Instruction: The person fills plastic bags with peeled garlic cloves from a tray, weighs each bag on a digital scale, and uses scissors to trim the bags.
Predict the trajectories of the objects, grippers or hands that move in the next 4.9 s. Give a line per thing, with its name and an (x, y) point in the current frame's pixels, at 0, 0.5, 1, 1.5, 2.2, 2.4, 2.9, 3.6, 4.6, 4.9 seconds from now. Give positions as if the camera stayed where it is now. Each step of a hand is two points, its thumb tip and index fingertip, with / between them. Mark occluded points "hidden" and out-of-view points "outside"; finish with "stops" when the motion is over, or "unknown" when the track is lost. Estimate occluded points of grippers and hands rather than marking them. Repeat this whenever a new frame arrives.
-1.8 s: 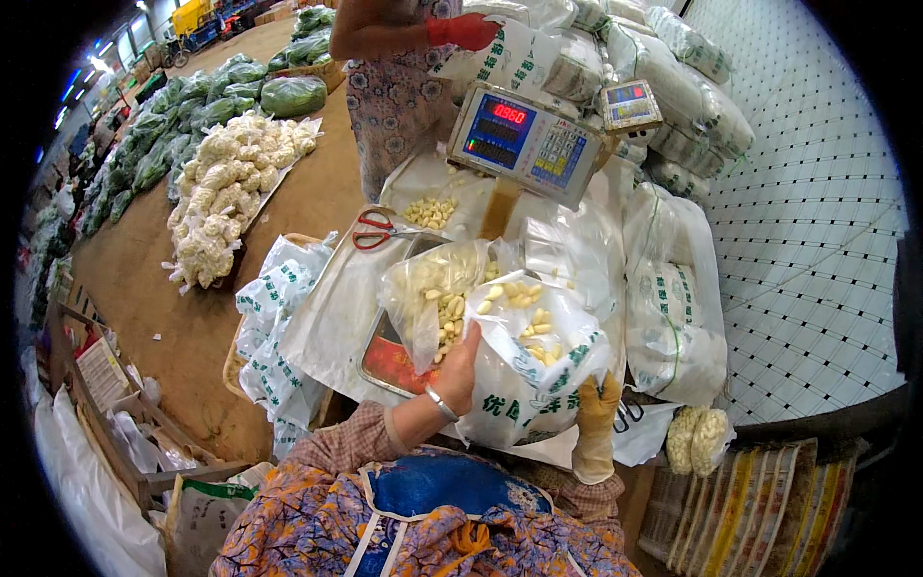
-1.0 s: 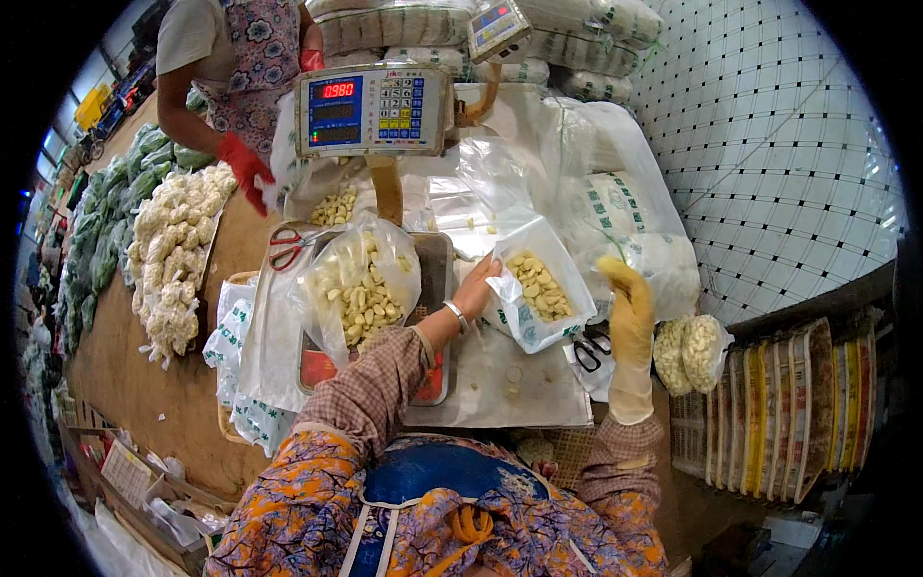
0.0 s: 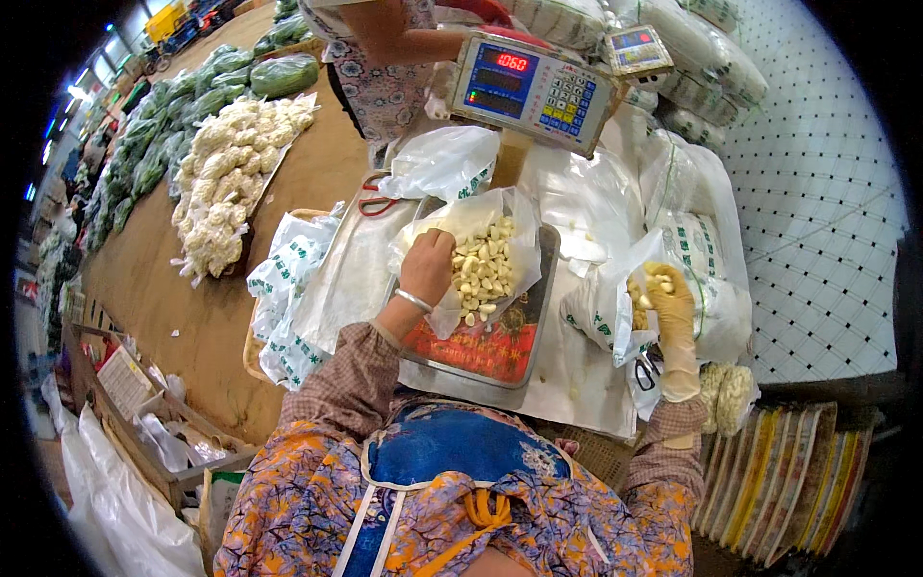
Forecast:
clear plastic bag for garlic: (475, 263) (481, 261) (471, 265) (462, 266) (466, 264) (469, 267) (471, 263) (475, 318) (460, 321) (470, 317)
left hand: (450, 256)/(453, 248) (463, 283)/(475, 261) (428, 280)/(445, 266) (389, 275)/(403, 259) (397, 316)/(380, 282) (405, 329)/(383, 295) (402, 304)/(400, 311) (406, 238)/(400, 234) (473, 292)/(472, 292) (486, 285)/(487, 277)
right hand: (646, 282)/(649, 270) (490, 278)/(485, 268) (496, 214)/(499, 209) (543, 231)/(542, 215) (622, 288)/(626, 283) (627, 287)/(629, 278) (533, 243)/(551, 226) (589, 285)/(607, 283) (491, 312)/(495, 308) (502, 272)/(493, 264)

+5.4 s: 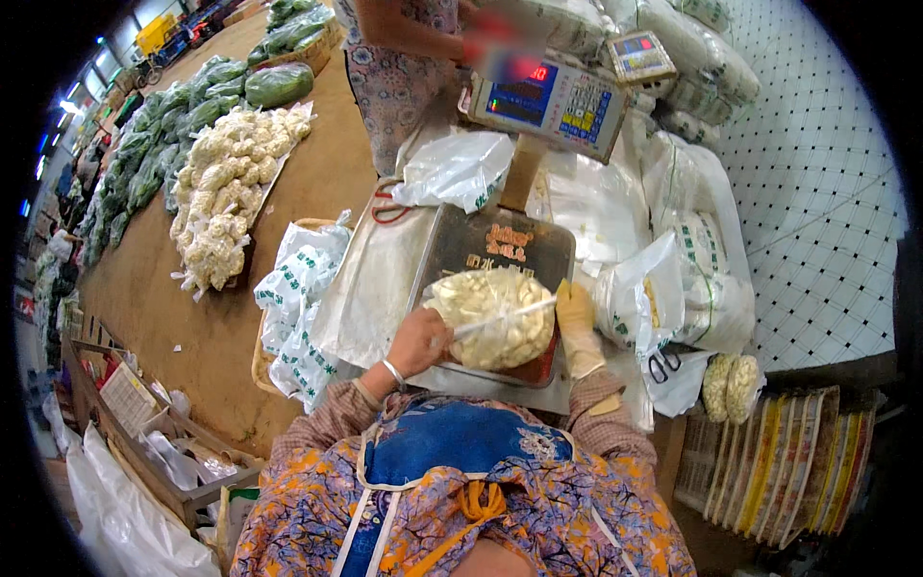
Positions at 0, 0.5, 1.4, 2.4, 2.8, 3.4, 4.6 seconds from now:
clear plastic bag for garlic: (490, 317) (491, 315) (482, 312) (525, 318) (591, 440) (618, 460) (618, 460)
clear plastic bag for garlic: hidden hidden hidden hidden hidden (663, 374) (716, 363)
left hand: (450, 332)/(445, 333) (465, 286)/(464, 309) (497, 300)/(500, 308) (480, 309)/(489, 301) (517, 335)/(523, 333) (566, 380)/(571, 375) (573, 395)/(579, 390)
right hand: (561, 276)/(565, 287) (556, 265)/(550, 269) (521, 301)/(520, 297) (477, 326)/(477, 321) (573, 446)/(573, 440) (650, 423)/(652, 424) (725, 355)/(723, 361)

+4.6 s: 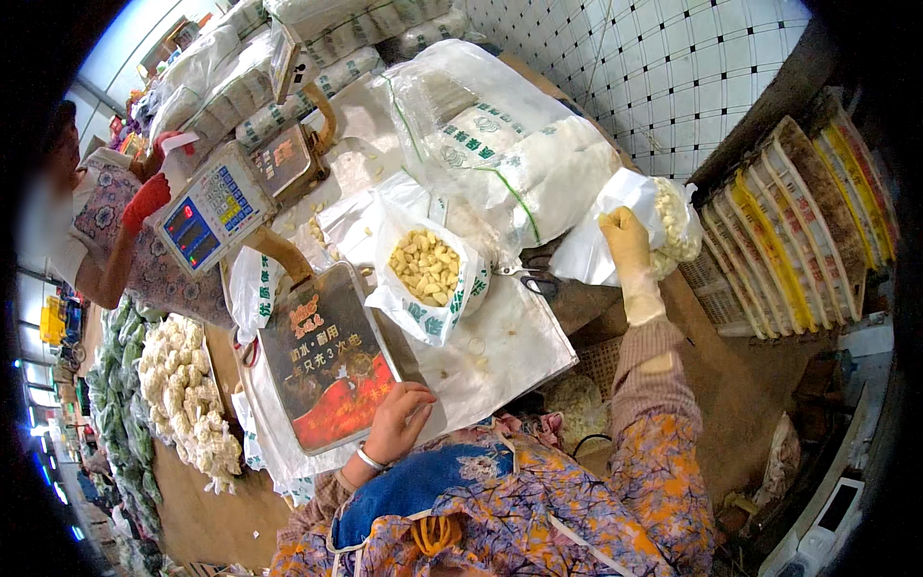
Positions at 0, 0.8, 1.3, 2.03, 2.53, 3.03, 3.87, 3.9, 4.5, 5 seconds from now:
clear plastic bag for garlic: (600, 234) (335, 357) (304, 372) (375, 273) (355, 319) (289, 331) (284, 386) (279, 385) (321, 364) (327, 350)
left hand: (428, 410)/(431, 401) (307, 361)/(322, 357) (289, 386)/(298, 380) (299, 246)/(301, 258) (346, 260)/(320, 217) (241, 338)/(227, 334) (202, 411)/(198, 396) (203, 412)/(201, 398) (269, 393)/(256, 390) (329, 374)/(302, 346)
right hand: (604, 217)/(609, 222) (331, 344)/(335, 335) (330, 342)/(332, 343) (524, 232)/(515, 234) (379, 253)/(395, 237) (300, 257)/(267, 249) (312, 334)/(299, 318) (310, 326)/(298, 313) (339, 296)/(354, 282) (355, 306)/(359, 282)

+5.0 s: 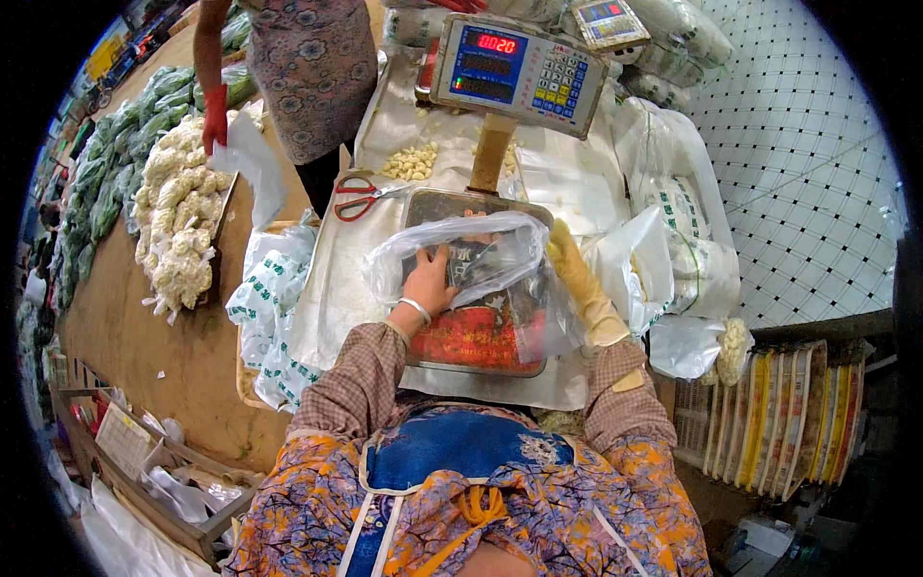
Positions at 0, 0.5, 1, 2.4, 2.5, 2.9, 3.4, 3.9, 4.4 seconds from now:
white garlic bag with green print: (632, 270) (632, 270) (632, 270) (491, 297) (489, 317) (492, 306) (497, 287) (494, 294) (484, 284)
clear plastic bag for garlic: (464, 267) (451, 265) (477, 280) (534, 235) (529, 241) (490, 240) (483, 231) (494, 283) (482, 256)
left hand: (445, 289)/(437, 245) (464, 304)/(460, 265) (472, 293)/(463, 274) (459, 238)/(461, 235) (467, 223)/(479, 223) (472, 304)/(491, 273) (455, 279)/(482, 247) (430, 348)/(427, 327) (431, 297)/(439, 293)
right hand: (537, 253)/(541, 234) (541, 304)/(542, 294) (556, 308)/(575, 254) (509, 266)/(504, 251) (481, 275)/(476, 255) (487, 228)/(476, 217) (539, 240)/(541, 218) (567, 327)/(562, 309) (545, 300)/(542, 293)

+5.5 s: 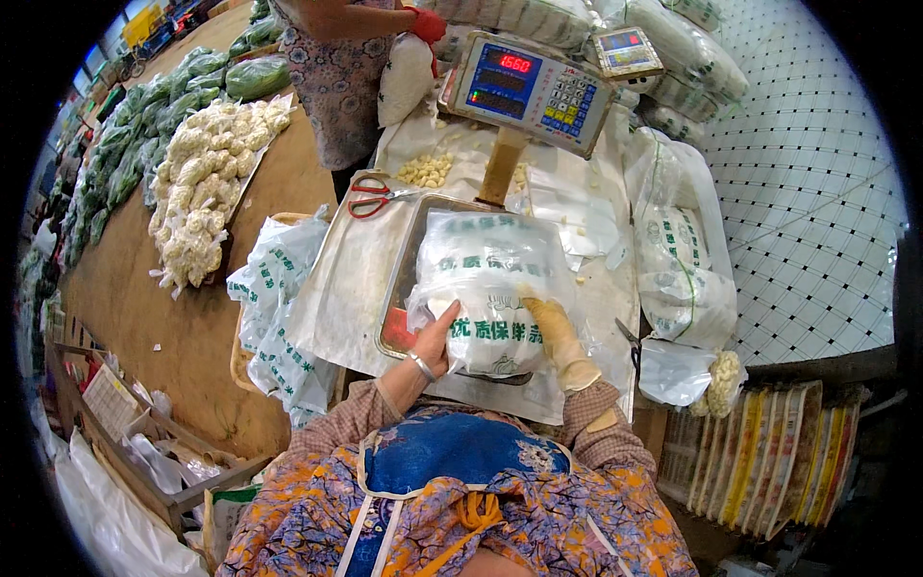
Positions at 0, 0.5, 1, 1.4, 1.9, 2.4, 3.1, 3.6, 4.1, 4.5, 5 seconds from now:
white garlic bag with green print: (490, 296) (498, 267) (524, 223) (533, 231) (544, 265) (614, 280) (612, 315) stops
clear plastic bag for garlic: (490, 252) (475, 234) (474, 258) (462, 254) (484, 240) stops
left hand: (457, 304)/(466, 303) (484, 259)/(489, 261) (449, 235)/(447, 229) (435, 237)/(431, 235) (439, 270)/(465, 274) (577, 319)/(578, 270) (473, 247)/(458, 223) (472, 219)/(478, 215) (574, 248)/(579, 240) (615, 277)/(611, 285) (625, 279)/(618, 282)
right hand: (527, 294)/(521, 299) (503, 275)/(499, 276) (579, 220)/(561, 209) (603, 212)/(580, 190) (565, 318)/(565, 279) (635, 318)/(642, 293) (497, 271)/(511, 244) (478, 229)/(483, 218) (580, 253)/(591, 244) (620, 282)/(622, 284) (620, 280)/(622, 270)

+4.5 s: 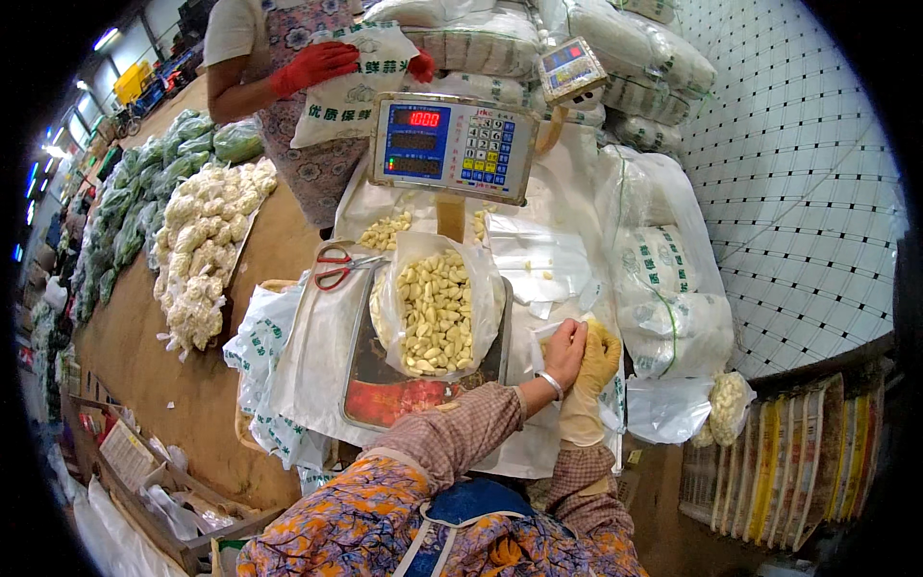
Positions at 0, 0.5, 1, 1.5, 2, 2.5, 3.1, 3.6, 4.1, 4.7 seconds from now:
clear plastic bag for garlic: (436, 307) (436, 307) (436, 307) (435, 304) (402, 385) (409, 414) (424, 408) (431, 387) (435, 393) (417, 404)
left hand: (583, 324)/(581, 332) (589, 327)/(583, 331) (428, 306)/(426, 289) (377, 321)/(371, 322) (344, 309)/(338, 286) (416, 353)/(424, 368) (432, 355)/(427, 344) (385, 399)/(383, 404) (381, 364)/(382, 388) (399, 368)/(416, 387)
right hand: (590, 327)/(594, 329) (587, 327)/(589, 315) (474, 295)/(497, 266) (517, 297)/(525, 300) (514, 313)/(521, 304) (434, 363)/(435, 358) (450, 326)/(438, 327) (488, 339)/(483, 324) (478, 322)/(474, 328) (430, 367)/(438, 358)

